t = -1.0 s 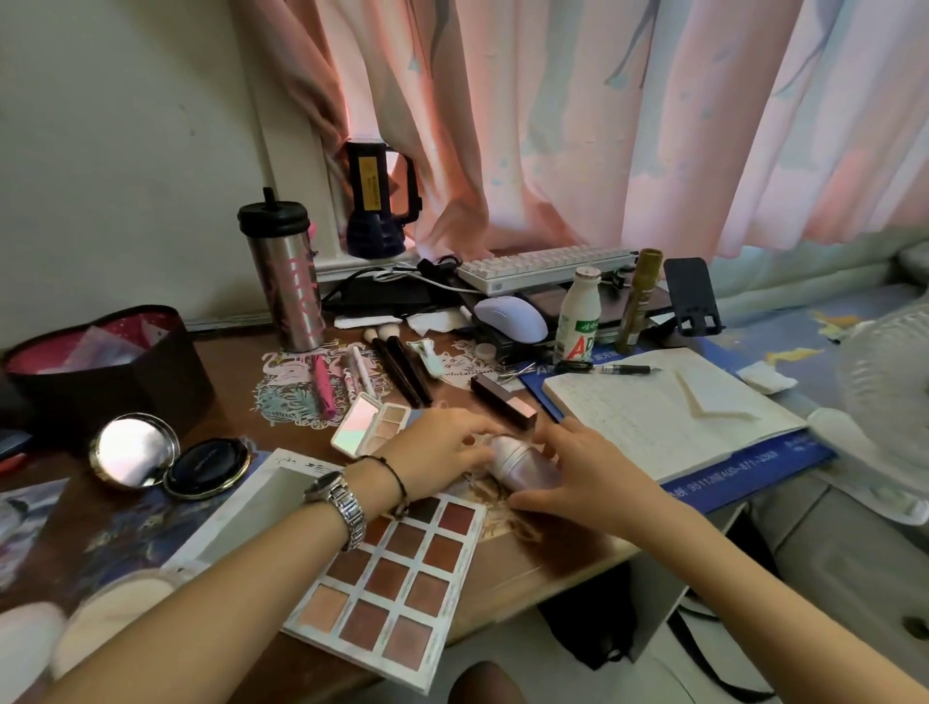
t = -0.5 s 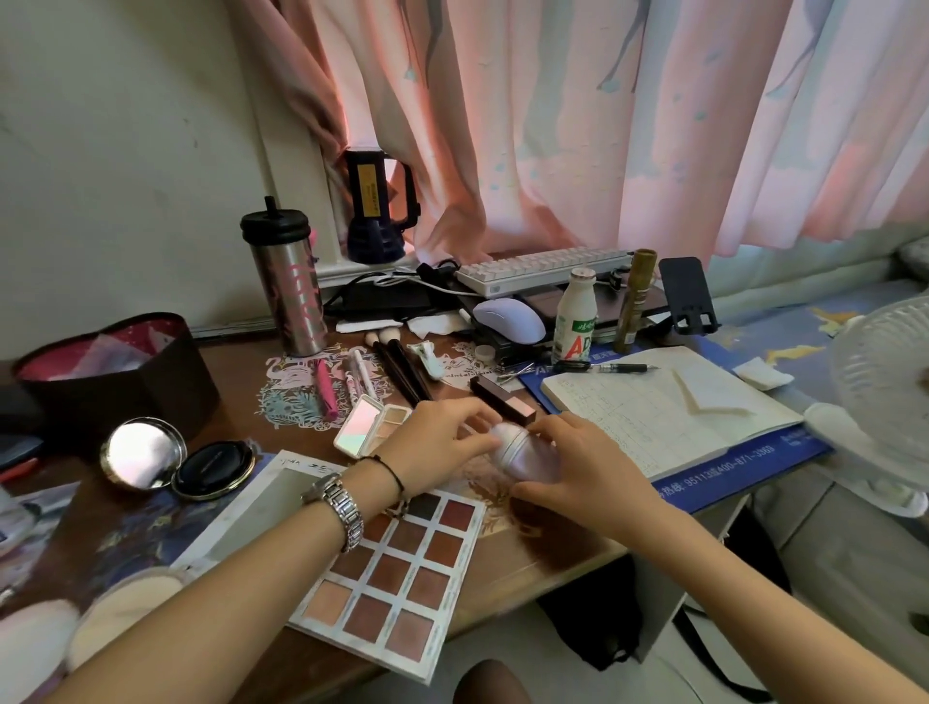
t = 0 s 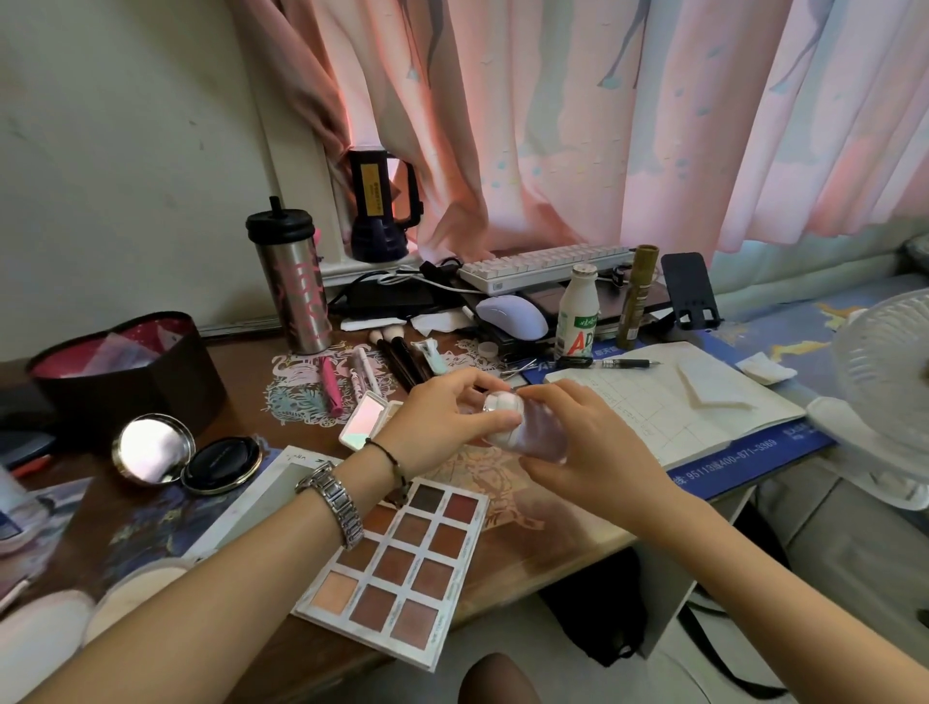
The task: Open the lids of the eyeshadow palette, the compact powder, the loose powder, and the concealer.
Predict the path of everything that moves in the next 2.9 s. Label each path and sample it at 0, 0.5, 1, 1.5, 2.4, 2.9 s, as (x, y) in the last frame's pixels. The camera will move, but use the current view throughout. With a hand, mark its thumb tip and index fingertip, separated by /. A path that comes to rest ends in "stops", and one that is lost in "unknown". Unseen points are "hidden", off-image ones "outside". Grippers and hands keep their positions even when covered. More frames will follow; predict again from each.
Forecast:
small lilac cosmetic bottle with white top: (531, 428) (527, 434) (530, 435) (541, 436) (530, 443) (522, 449)
clear plastic bottle cap: (499, 414) (493, 420) (485, 415) (445, 416) (429, 421) hidden
left hand: (518, 412)/(513, 386) (510, 425)/(510, 394) (500, 415)/(505, 380) (462, 432)/(464, 399) (447, 421)/(437, 402) (417, 428)/(414, 419)
right hand: (515, 454)/(515, 386) (504, 468)/(508, 401) (501, 470)/(513, 394) (519, 465)/(534, 404) (504, 470)/(529, 418) (499, 471)/(527, 422)

